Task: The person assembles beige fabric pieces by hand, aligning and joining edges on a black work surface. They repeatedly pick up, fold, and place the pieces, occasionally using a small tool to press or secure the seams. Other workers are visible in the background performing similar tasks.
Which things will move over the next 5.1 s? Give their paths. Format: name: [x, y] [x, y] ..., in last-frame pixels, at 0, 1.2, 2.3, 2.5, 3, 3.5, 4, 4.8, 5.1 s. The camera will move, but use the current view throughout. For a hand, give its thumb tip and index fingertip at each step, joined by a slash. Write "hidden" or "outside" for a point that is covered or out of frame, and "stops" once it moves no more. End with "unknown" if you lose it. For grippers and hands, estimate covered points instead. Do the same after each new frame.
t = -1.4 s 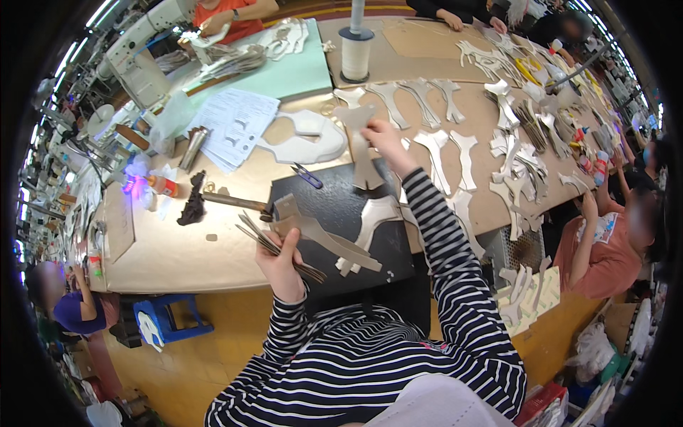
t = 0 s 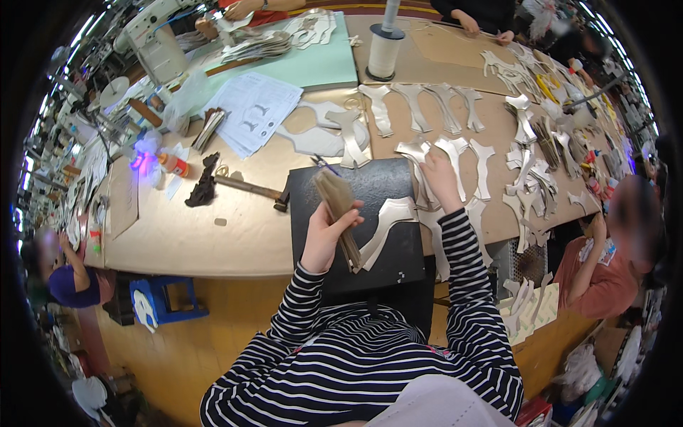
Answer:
stack of beige fabric pieces: [338, 208] [343, 219] [352, 223] [348, 217] [347, 206] [357, 207] [380, 228] [366, 219] [378, 225]
beige Y-shaped fabric piece: [394, 211] [394, 212] [388, 225] [382, 213] [368, 227] [395, 236] [390, 228] [414, 238] [410, 247]
left hand: [353, 212]/[351, 199] [357, 235]/[355, 224] [366, 243]/[361, 229] [364, 235]/[360, 222] [358, 215]/[359, 205] [367, 230]/[365, 215] [390, 253]/[387, 228] [382, 233]/[382, 222] [397, 238]/[390, 229]
right hand: [421, 162]/[428, 152] [419, 213]/[419, 205] [406, 231]/[410, 227] [405, 214]/[410, 212] [386, 239]/[386, 235] [413, 234]/[410, 228] [402, 237]/[404, 233] [439, 236]/[433, 235] [422, 246]/[440, 226]

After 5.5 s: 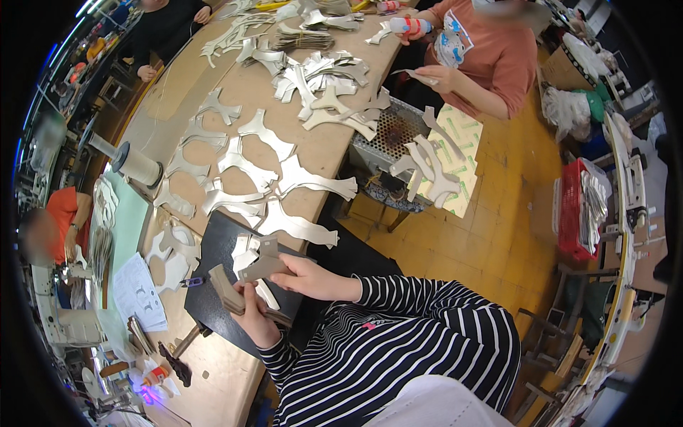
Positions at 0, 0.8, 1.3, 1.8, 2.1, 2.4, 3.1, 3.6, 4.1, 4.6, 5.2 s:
stack of beige fabric pieces: [227, 290] [207, 293] [206, 293] [206, 292] [209, 288] [228, 276] [240, 280] [242, 283] [250, 265] stops
beige Y-shaped fabric piece: [264, 265] [410, 196] [408, 188] [399, 182] [356, 186] [283, 233] [291, 213] [308, 131] [279, 105] [213, 101] [240, 70]
left hand: [246, 285]/[243, 282] [223, 295]/[217, 301] [218, 291]/[211, 296] [220, 293]/[211, 295] [226, 292]/[220, 295] [243, 283]/[231, 282] [253, 298]/[233, 289] [251, 302]/[241, 297] [267, 280]/[245, 276] [262, 291]/[244, 284] [268, 290]/[253, 287]
right hand: [273, 278]/[271, 272] [421, 176]/[417, 179] [418, 165]/[414, 164] [406, 163]/[402, 163] [362, 171]/[354, 169] [298, 240]/[291, 236] [304, 223]/[301, 215] [324, 148]/[321, 141] [307, 117]/[301, 108] [230, 103]/[229, 102] [251, 75]/[249, 74]

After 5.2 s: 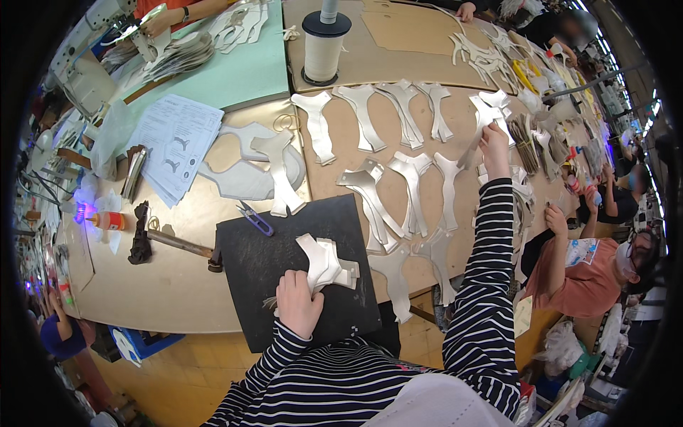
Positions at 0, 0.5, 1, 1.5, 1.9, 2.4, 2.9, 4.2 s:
stack of beige fabric pieces: [321, 263] [312, 248] [313, 246] [307, 247] [308, 242] [221, 196] [225, 151] [222, 173]
small pile of beige fabric pieces: [346, 273] [337, 250] [338, 250] [334, 249] [334, 246] [245, 187] hidden hidden
beige Y-shaped fabric piece: [487, 115] [386, 102] [451, 117] [485, 229] [409, 270] [394, 265] stops
left hand: [314, 294]/[306, 280] [313, 277]/[301, 260] [311, 275]/[300, 258] [307, 274]/[295, 256] [307, 268]/[295, 252] [234, 227]/[222, 209] [224, 175]/[208, 155] [421, 318]/[425, 301]
right hand: [483, 125]/[481, 121] [391, 103]/[389, 96] [456, 124]/[454, 117] [487, 240]/[489, 230] [411, 281]/[413, 268] [404, 275]/[415, 261] [492, 341]/[500, 339] [475, 335]/[483, 327]

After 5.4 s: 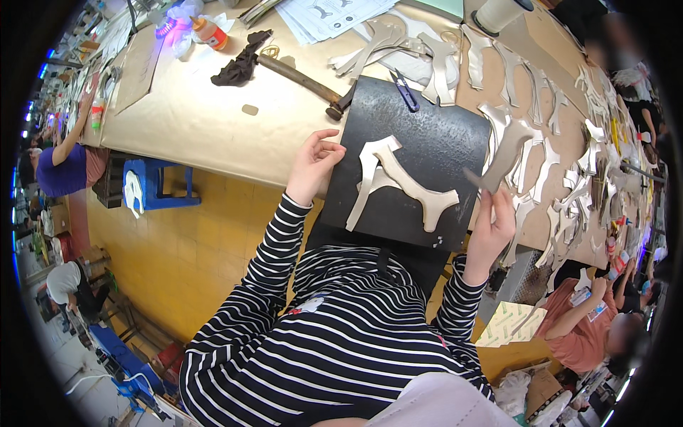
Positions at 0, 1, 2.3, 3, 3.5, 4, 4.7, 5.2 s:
purple thread snips: [404, 92] [404, 92] [486, 211] [477, 225] [454, 229] [453, 232] [490, 211] [499, 230]
wide beige Y-shaped fabric piece: [507, 155] [436, 187] [437, 183] [443, 189] [430, 236] [431, 242] [442, 256] [442, 256]
wide beige Y-shaped fabric piece: [414, 189] [414, 189] [414, 189] [414, 189] [414, 189] [414, 189] [433, 147] [434, 144]
narrow beige Y-shaped fabric piece: [374, 179] [377, 176] [327, 150] stops
left hand: [342, 153]/[336, 131] [350, 176]/[349, 156] [303, 151]/[312, 130] [415, 186]/[410, 179] [432, 222]/[437, 215] [428, 223]/[436, 217] [382, 177]/[375, 155] [418, 136]/[413, 128]
right hand: [481, 196]/[486, 184] [445, 201]/[443, 180] [483, 214]/[486, 203] [462, 227]/[475, 201] [442, 230]/[443, 213] [440, 232]/[443, 215] [484, 214]/[490, 198] [487, 234]/[499, 216]

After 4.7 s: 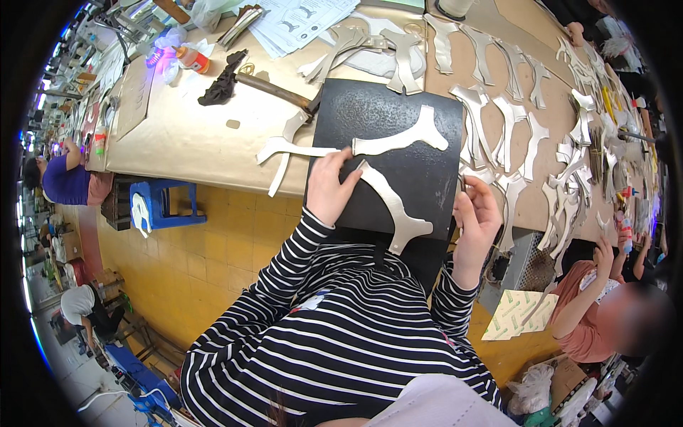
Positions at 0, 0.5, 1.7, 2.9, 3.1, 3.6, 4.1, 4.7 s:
purple thread snips: [463, 189] [474, 206] [422, 223] [422, 210] [425, 212] [423, 217] [449, 212] [431, 153]
wide beige Y-shaped fabric piece: [393, 208] [393, 208] [393, 208] [393, 208] [393, 208] [393, 208] [393, 208] [390, 193]
wide beige Y-shaped fabric piece: [407, 137] [398, 130] [377, 180] [383, 183] [372, 175] [363, 175] [361, 169] [357, 106]
left hand: [358, 171]/[349, 151] [378, 125]/[373, 118] [398, 226]/[406, 220] [370, 205]/[400, 196] [402, 198]/[407, 185] [405, 213]/[406, 196] [401, 195]/[402, 178] [308, 149]/[296, 134]
right hand: [458, 193]/[464, 176] [462, 212]/[474, 192] [425, 232]/[420, 218] [424, 209]/[418, 198] [424, 223]/[423, 205] [422, 226]/[419, 207] [444, 194]/[445, 179] [393, 207]/[403, 183]

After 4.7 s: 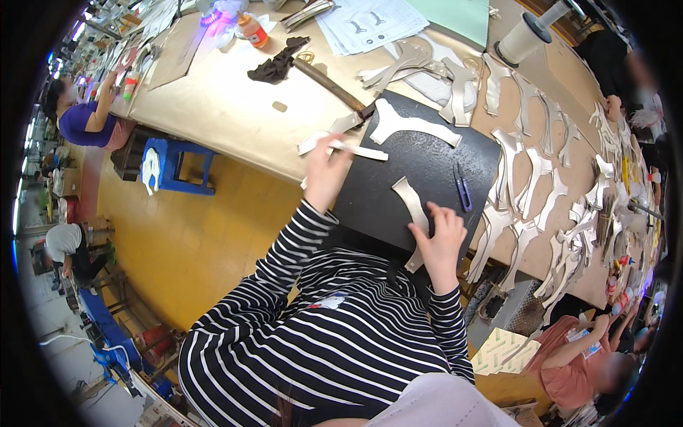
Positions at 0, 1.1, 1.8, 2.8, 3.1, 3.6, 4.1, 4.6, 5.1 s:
wide beige Y-shaped fabric piece: [416, 213] [450, 181] stops
wide beige Y-shaped fabric piece: [408, 124] [408, 124] [426, 128] [356, 190] stops
narrow beige Y-shaped fabric piece: [341, 145] [434, 245] [424, 223] [423, 233] [424, 223] stops
left hand: [350, 152]/[341, 134] [402, 238]/[407, 235] [427, 137]/[429, 122] [397, 249]/[401, 243] [388, 228]/[396, 221] [388, 229]/[397, 221] stops
right hand: [416, 227]/[431, 206] [415, 244]/[419, 230] [404, 226]/[400, 210] [411, 253]/[415, 245] [418, 245]/[421, 236] [415, 237]/[418, 229] stops

